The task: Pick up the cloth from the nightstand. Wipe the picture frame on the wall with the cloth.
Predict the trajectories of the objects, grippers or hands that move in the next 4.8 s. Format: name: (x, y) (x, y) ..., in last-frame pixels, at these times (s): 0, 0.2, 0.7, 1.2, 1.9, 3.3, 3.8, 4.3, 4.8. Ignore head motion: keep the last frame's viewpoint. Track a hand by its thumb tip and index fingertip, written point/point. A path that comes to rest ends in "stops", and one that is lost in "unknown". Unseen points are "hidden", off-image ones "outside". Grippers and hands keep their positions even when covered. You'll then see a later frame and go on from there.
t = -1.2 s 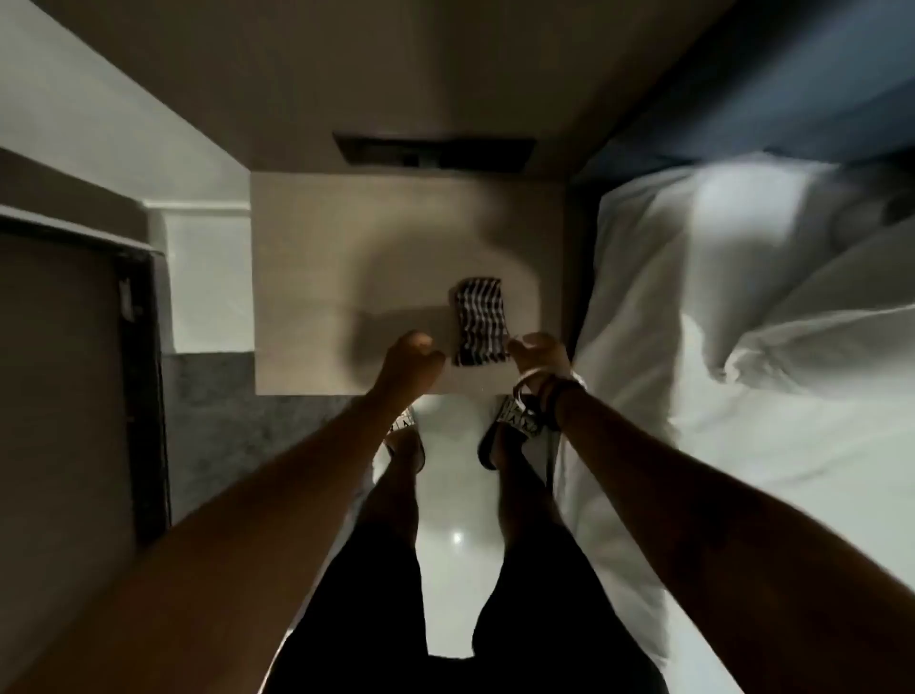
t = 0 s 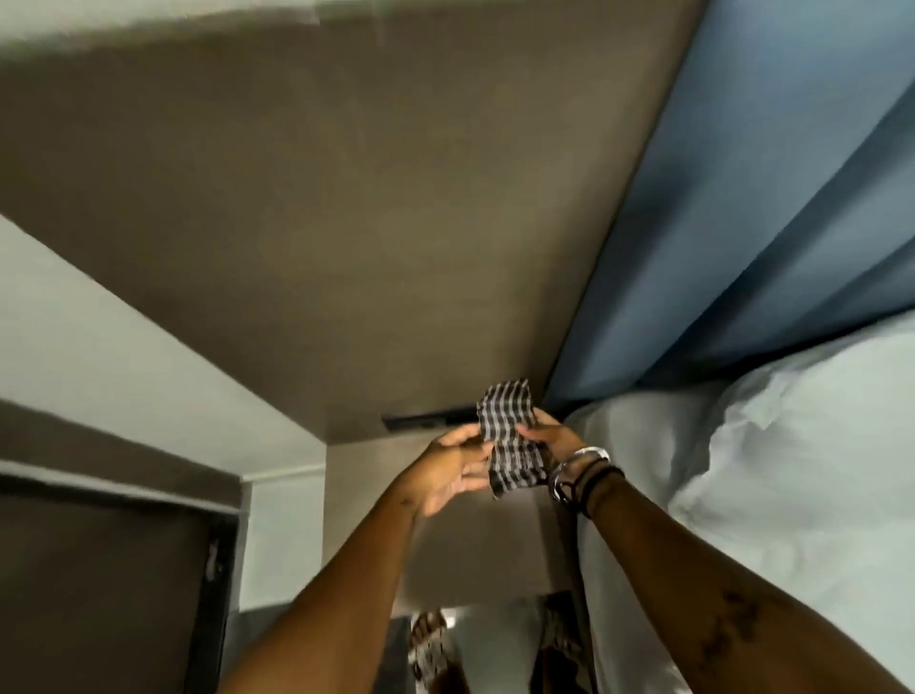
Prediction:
black and white checkered cloth: (512, 438) (555, 372) outside hidden hidden hidden hidden hidden hidden
left hand: (492, 452)/(496, 436) (529, 393)/(523, 374) outside unknown
right hand: (513, 435)/(501, 417) (560, 362)/(547, 337) outside unknown

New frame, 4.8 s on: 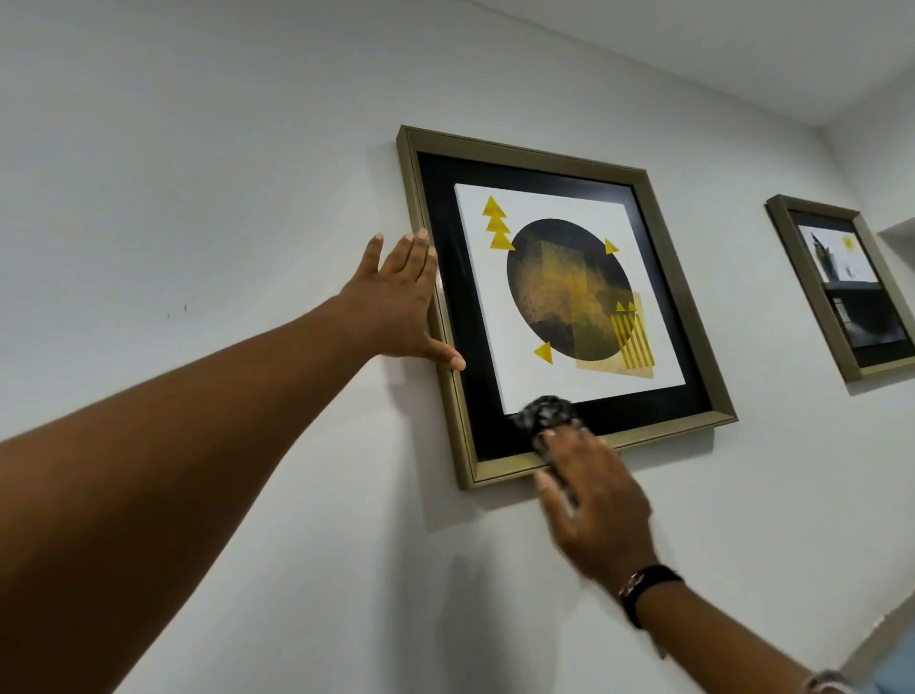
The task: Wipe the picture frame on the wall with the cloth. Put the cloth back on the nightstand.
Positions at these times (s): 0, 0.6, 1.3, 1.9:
black and white checkered cloth: (553, 432) (651, 405) outside hidden
left hand: (466, 359)/(433, 245) (465, 358)/(432, 243) outside unknown
right hand: (544, 474)/(551, 435) (628, 428)/(635, 429) outside unknown

